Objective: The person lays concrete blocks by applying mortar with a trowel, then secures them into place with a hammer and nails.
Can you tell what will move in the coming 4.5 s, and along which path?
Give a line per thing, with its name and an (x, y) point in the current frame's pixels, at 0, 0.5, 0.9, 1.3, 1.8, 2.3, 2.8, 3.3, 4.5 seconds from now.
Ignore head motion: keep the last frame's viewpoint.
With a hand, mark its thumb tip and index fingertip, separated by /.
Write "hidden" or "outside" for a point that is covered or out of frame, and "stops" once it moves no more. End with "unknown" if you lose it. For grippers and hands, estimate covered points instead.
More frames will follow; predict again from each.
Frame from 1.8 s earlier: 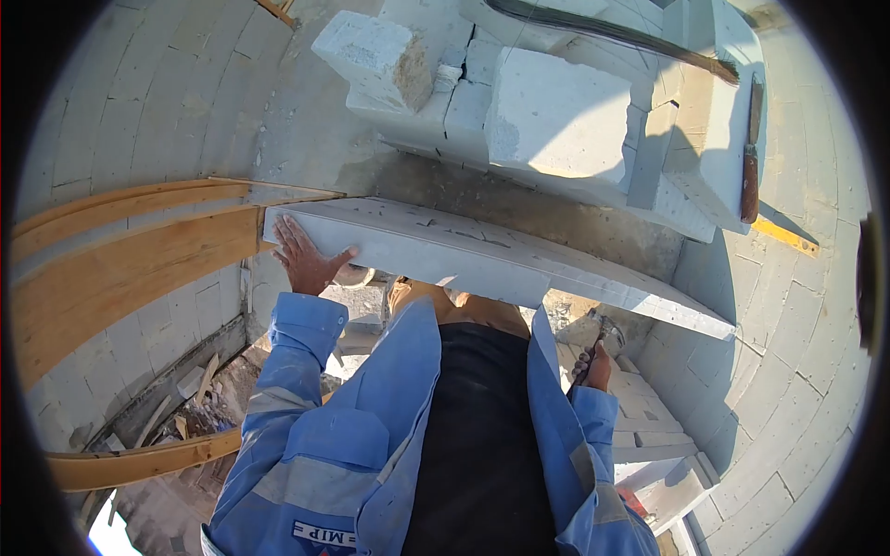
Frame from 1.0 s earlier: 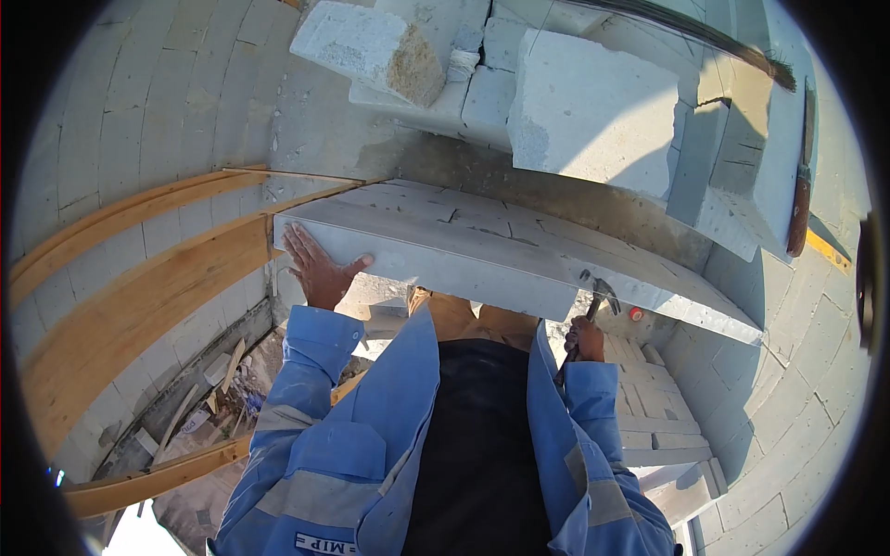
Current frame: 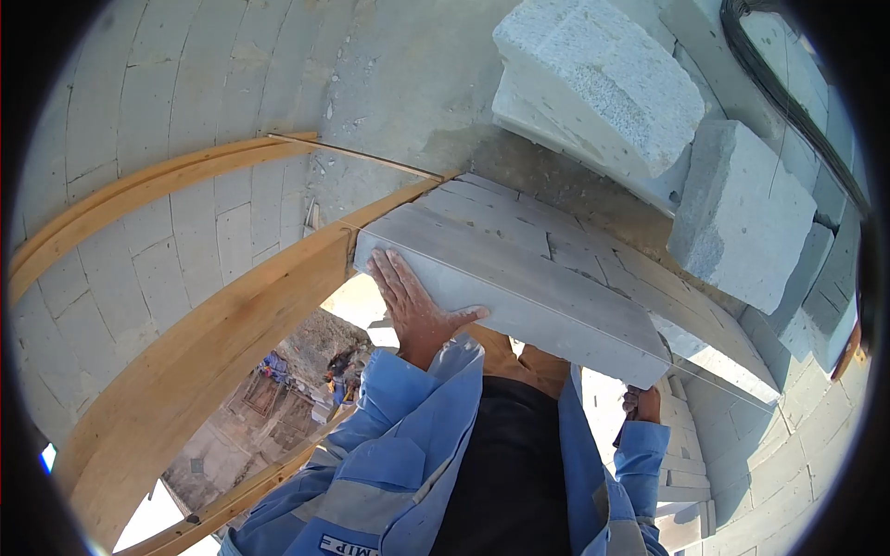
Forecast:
claw hammer: (630, 403) (630, 411) (637, 405) (636, 403) (682, 460) (780, 233) (776, 236) (776, 240) hidden
left hand: (486, 310)/(393, 255) (426, 304)/(369, 260) (420, 308)/(374, 264) (420, 311)/(372, 263) (408, 327)/(366, 266) (410, 318)/(366, 265) (453, 361)/(442, 353) (464, 341)/(460, 339) (431, 245)/(432, 247)
right hand: (642, 372)/(638, 382) (640, 386)/(641, 395) (638, 385)/(641, 392) (638, 386)/(639, 391) (662, 441)/(660, 441) (760, 270)/(775, 259) (751, 264)/(776, 245) (750, 270)/(776, 253) unknown

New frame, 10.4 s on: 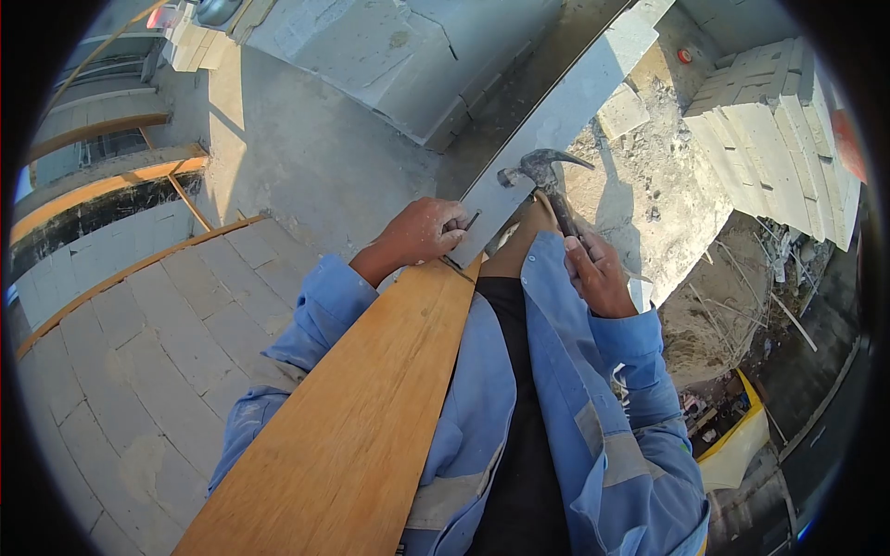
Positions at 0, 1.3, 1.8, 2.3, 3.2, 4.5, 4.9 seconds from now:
claw hammer: (556, 203) (540, 217) (529, 223) (527, 221) (527, 228) (531, 228) (608, 184)
left hand: (464, 238)/(459, 229) (457, 239)/(459, 231) (458, 237)/(458, 228) (458, 238)/(458, 229) (455, 242)/(458, 231) (467, 242)/(459, 202) (468, 244)/(458, 204)
right hand: (570, 239)/(561, 235) (556, 257)/(552, 248) (552, 263)/(556, 235) (550, 255)/(548, 235) (548, 259)/(547, 242) (555, 248)/(547, 242) (606, 224)/(593, 216)

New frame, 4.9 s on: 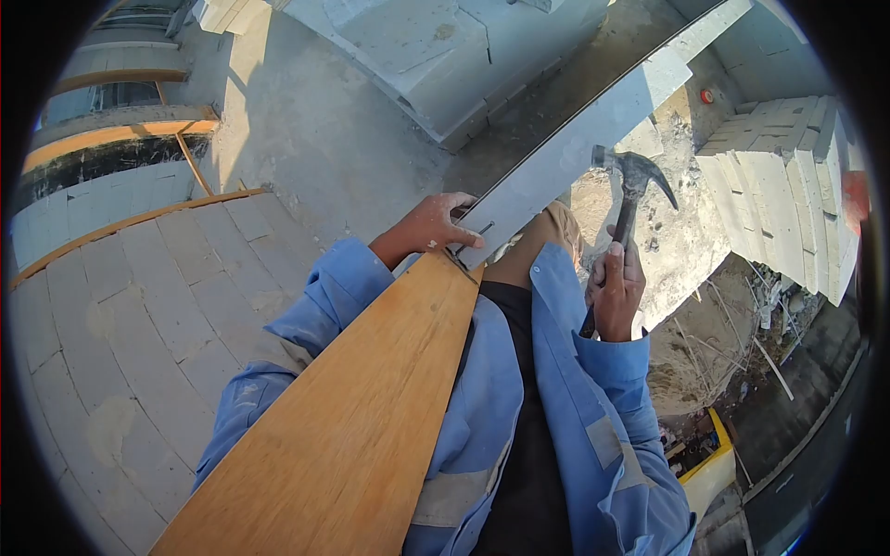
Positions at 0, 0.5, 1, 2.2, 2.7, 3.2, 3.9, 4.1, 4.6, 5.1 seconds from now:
claw hammer: (627, 208) (630, 209) (609, 205) (628, 211) (597, 225) (562, 229) (558, 292) (498, 280) (533, 266) (514, 286)
left hand: (480, 245)/(474, 205) (481, 247)/(475, 207) (479, 246)/(474, 208) (479, 248)/(470, 207) (477, 248)/(470, 208) (478, 250)/(469, 209) (466, 252)/(462, 223) stops
right hand: (620, 246)/(607, 236) (620, 248)/(606, 233) (604, 249)/(588, 242) (606, 248)/(590, 246) (576, 263)/(566, 262) (579, 265)/(570, 254) (550, 310)/(552, 289) (520, 306)/(528, 292) (541, 295)/(543, 281) (527, 302)/(537, 291)

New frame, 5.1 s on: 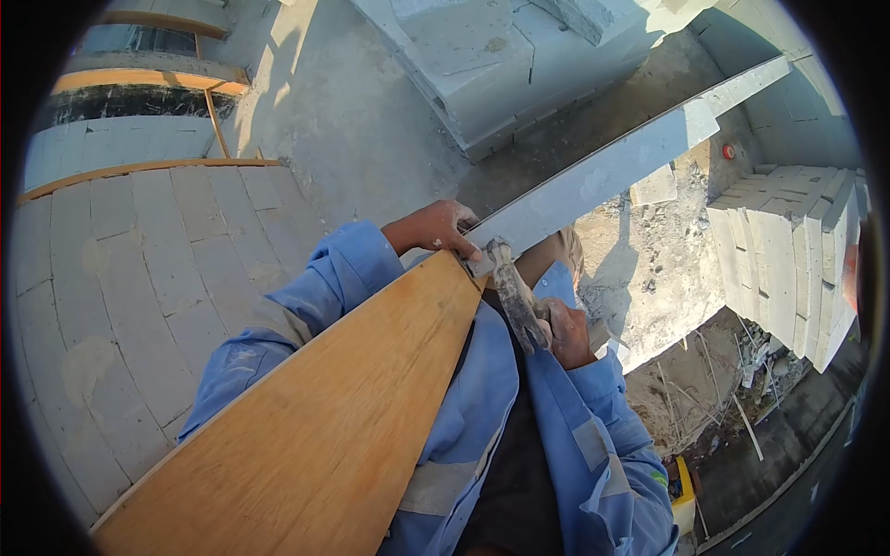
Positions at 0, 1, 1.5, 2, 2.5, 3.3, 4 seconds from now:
claw hammer: (517, 299) (505, 336) (502, 284) (504, 285) (514, 275) (622, 203) (741, 191)
left hand: (474, 257)/(475, 230) (511, 225)/(494, 215) (543, 213)/(523, 189) (541, 214)/(525, 194) (544, 214)/(526, 192) (543, 213)/(522, 196) (441, 173)/(438, 172)
right hand: (527, 317)/(538, 308) (520, 347)/(536, 333) (519, 311)/(538, 306) (521, 309)/(541, 304) (534, 303)/(550, 302) (630, 229)/(630, 235) (738, 220)/(714, 237)

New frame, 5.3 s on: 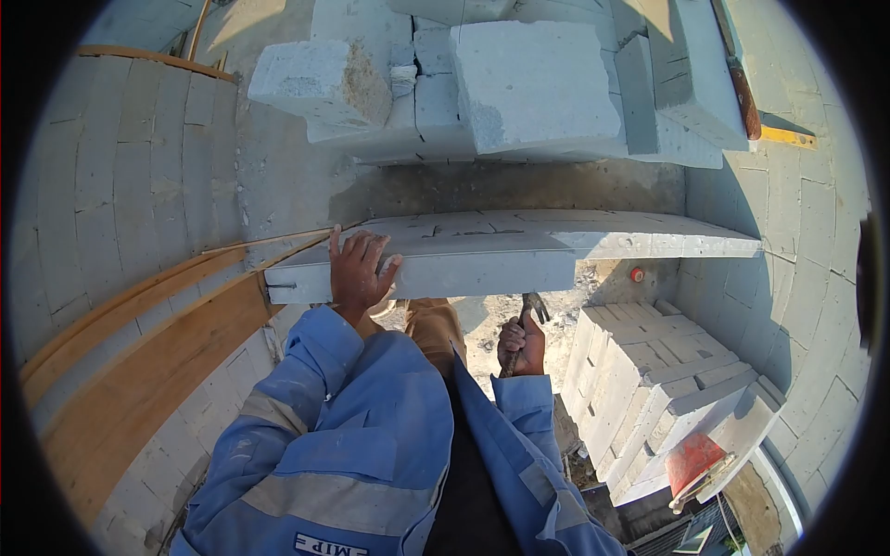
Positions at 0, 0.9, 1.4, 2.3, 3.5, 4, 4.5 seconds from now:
claw hammer: (527, 313) (522, 343) (488, 306) (534, 353) (605, 303) (585, 284) (630, 296)
left hand: (396, 257)/(385, 237) (395, 255)/(381, 243) (390, 252)/(379, 242) (394, 253)/(383, 240) (546, 266)/(541, 235) (550, 267)/(537, 237) (551, 265)/(527, 235)
right hand: (531, 312)/(520, 322) (513, 354)/(516, 357) (492, 334)/(496, 339) (529, 377)/(520, 382) (590, 311)/(592, 322) (571, 304)/(575, 308) (619, 313)/(622, 320)

